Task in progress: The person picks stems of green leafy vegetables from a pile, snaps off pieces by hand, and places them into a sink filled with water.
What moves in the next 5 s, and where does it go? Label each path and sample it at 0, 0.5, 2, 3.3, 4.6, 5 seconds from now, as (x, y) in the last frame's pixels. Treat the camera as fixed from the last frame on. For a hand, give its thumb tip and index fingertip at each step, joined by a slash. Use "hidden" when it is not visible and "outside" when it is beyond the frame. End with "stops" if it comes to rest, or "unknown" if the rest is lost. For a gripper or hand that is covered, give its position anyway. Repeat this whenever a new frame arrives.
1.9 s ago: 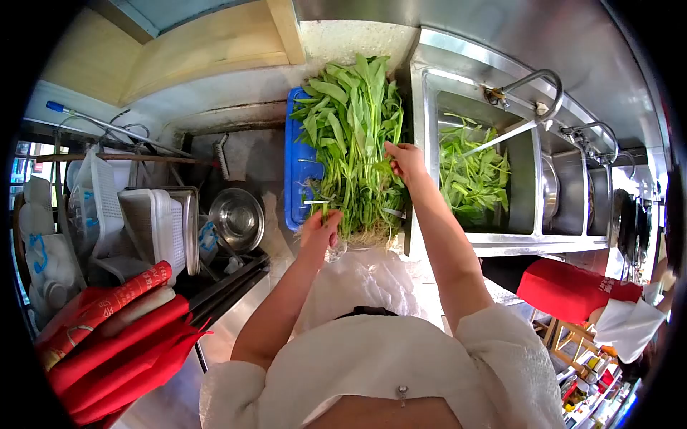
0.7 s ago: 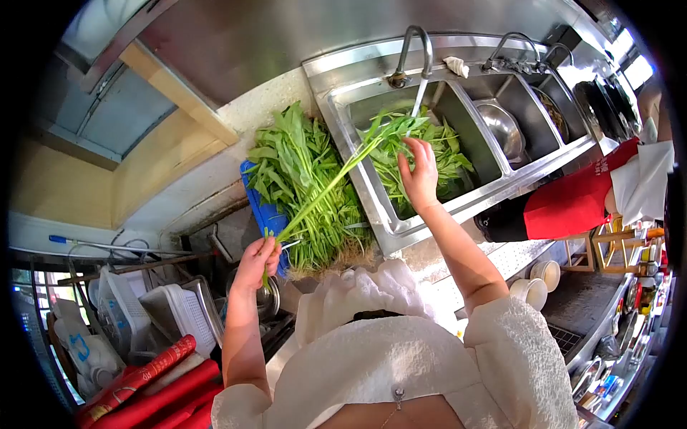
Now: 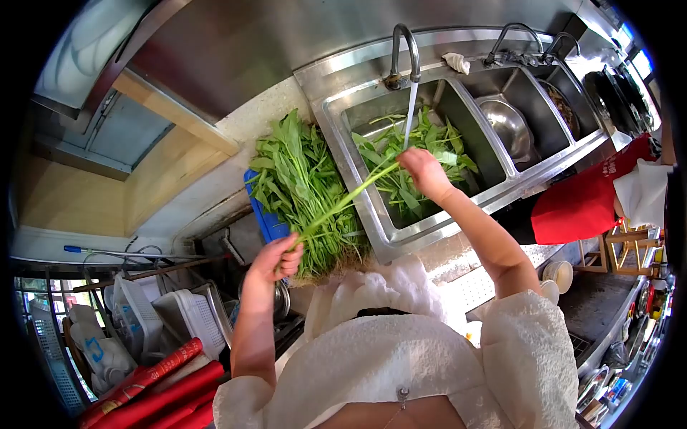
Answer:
long water spinach stem: (349, 198) (355, 205) (350, 210) (301, 251) (323, 201) (341, 200)
thin water spinach sprig: hidden hidden hidden (333, 233) (371, 203) (366, 205)
left hand: (293, 233)/(293, 250) (321, 221)/(322, 237) (349, 210)/(354, 223) (310, 249)/(316, 248) (334, 204)/(337, 206) (353, 208)/(354, 211)
right hand: (404, 169)/(398, 164) (399, 178)/(396, 175) (412, 142)/(411, 147) (330, 221)/(331, 221) (388, 204)/(386, 206) (385, 187)/(382, 180)

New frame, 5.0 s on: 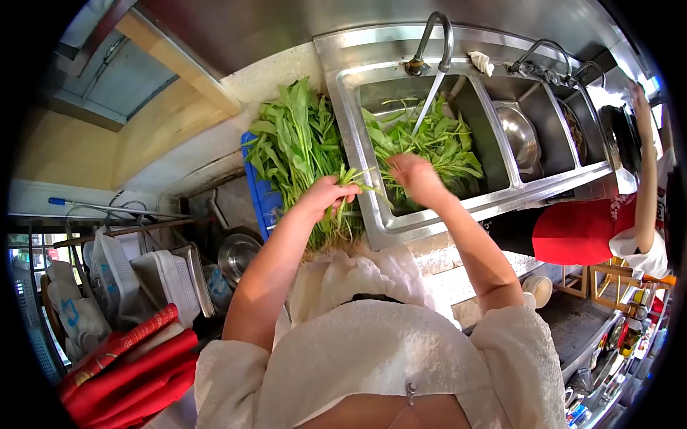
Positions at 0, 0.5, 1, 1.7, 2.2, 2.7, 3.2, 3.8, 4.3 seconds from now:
long water spinach stem: (346, 178) (300, 226) (247, 256) hidden hidden hidden hidden hidden hidden
long leafy water spinach stem: hidden hidden (327, 173) (307, 168) (347, 125) (405, 128) (386, 152) (362, 190) (371, 177)
left hand: (358, 188)/(357, 191) (302, 208)/(308, 211) (254, 254)/(255, 262) (290, 216)/(301, 222) (327, 198)/(328, 198) (308, 217)/(309, 214) (276, 231)/(286, 237) (297, 220)/(306, 229) (303, 211)/(311, 220)
right hand: (393, 172)/(391, 164) (411, 147)/(414, 136) (323, 192)/(333, 183) (311, 180)/(305, 182) (374, 175)/(379, 169) (447, 103)/(443, 87) (422, 132)/(417, 118) (438, 125)/(435, 127) (418, 150)/(420, 142)

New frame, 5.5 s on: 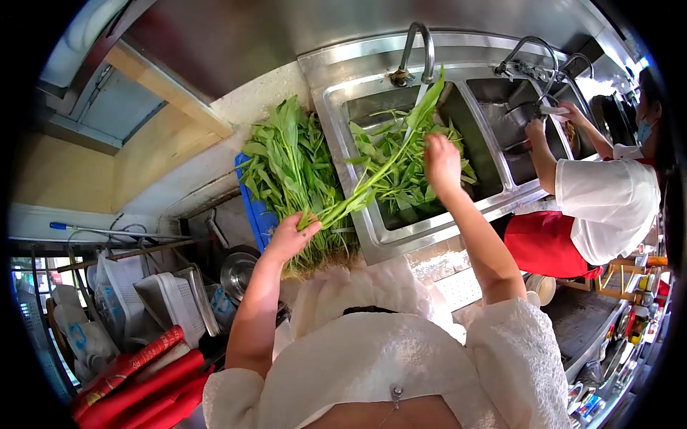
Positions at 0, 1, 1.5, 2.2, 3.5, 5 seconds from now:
branching water spinach stalks: hidden hidden hidden hidden (294, 197) (279, 198)
left hand: (320, 224)/(317, 225) (322, 215)/(332, 201) (339, 205)/(338, 192) (346, 191)/(343, 198) (283, 237)/(297, 237) (254, 237)/(262, 230)
right hand: (428, 150)/(427, 140) (383, 184)/(388, 198) (426, 148)/(428, 147) (396, 154)/(396, 155) (303, 190)/(306, 194) (317, 213)/(314, 206)

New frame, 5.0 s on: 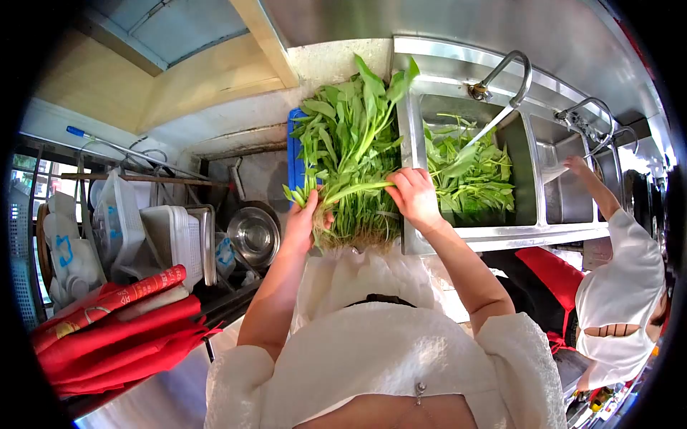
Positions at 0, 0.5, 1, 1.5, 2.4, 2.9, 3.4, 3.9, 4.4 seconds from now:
branching water spinach stalks: (356, 161) (363, 179) (390, 145) (411, 150) (412, 150) (411, 166) (403, 172) (396, 161) (399, 174)
left hand: (315, 193)/(323, 188) (331, 208)/(339, 215) (350, 189)/(351, 198) (378, 187)/(379, 201) (379, 195)/(379, 207) (364, 202)/(363, 208) (369, 189)/(368, 190) (332, 205)/(347, 214) (309, 207)/(320, 216)
right hand: (392, 188)/(393, 180) (395, 202)/(397, 195) (426, 180)/(424, 184) (477, 148)/(481, 140) (474, 149)/(474, 143) (403, 181)/(400, 172) (420, 152)/(420, 149) (488, 148)/(489, 139) (443, 157)/(437, 150)

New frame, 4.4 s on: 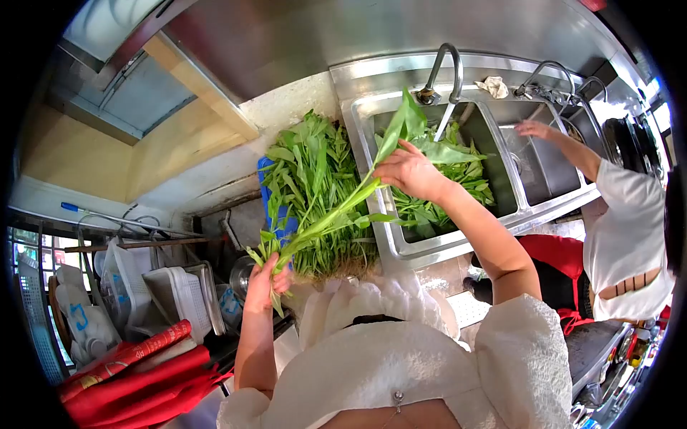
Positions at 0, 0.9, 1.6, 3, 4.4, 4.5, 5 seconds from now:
branching water spinach stalks: (346, 206) (353, 217) (362, 203) (358, 209) (379, 219) (413, 230) (498, 357)
left hand: (273, 254)/(285, 259) (297, 252)/(297, 258) (327, 231)/(338, 238) (334, 220)/(331, 229) (374, 242)/(369, 233) (394, 266)/(392, 250) (461, 374)/(482, 361)
right hand: (387, 178)/(379, 173) (433, 152)/(431, 149) (396, 167)/(395, 165) (382, 190)/(378, 185) (368, 244)/(373, 226) (393, 246)/(390, 238) (490, 350)/(483, 345)

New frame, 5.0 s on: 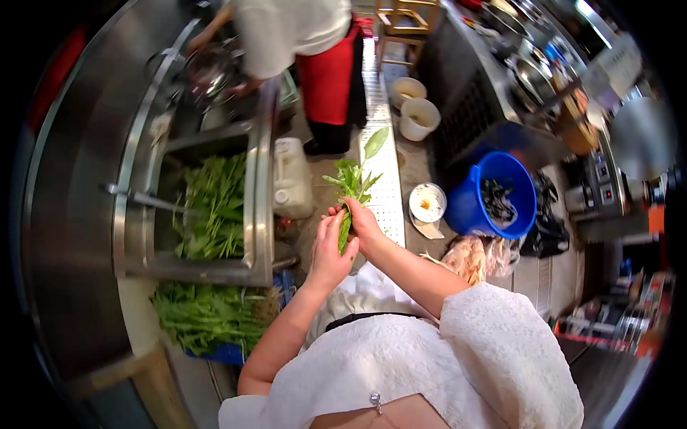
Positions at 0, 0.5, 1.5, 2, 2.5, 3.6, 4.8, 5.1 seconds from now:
branching water spinach stalks: (352, 188) (509, 166) hidden hidden hidden hidden hidden hidden
leafy water spinach stem: hidden hidden hidden (214, 313) (175, 327) (183, 291) (228, 367) (205, 382)
thick water spinach stem: hidden hidden hidden hidden hidden hidden (193, 331) (166, 361)
left hand: (353, 241)/(341, 214) (461, 198)/(466, 181) (266, 319)/(264, 320) (232, 314)/(237, 320) (199, 354)/(202, 347) (190, 302)/(189, 299) (224, 364)/(227, 361) (201, 375)/(199, 372)
right hand: (345, 197)/(339, 204) (508, 174)/(502, 174) (303, 227)/(302, 223) (231, 318)/(228, 315) (169, 317)/(160, 320) (174, 272)/(164, 276) (218, 344)/(224, 337) (181, 374)/(185, 367)

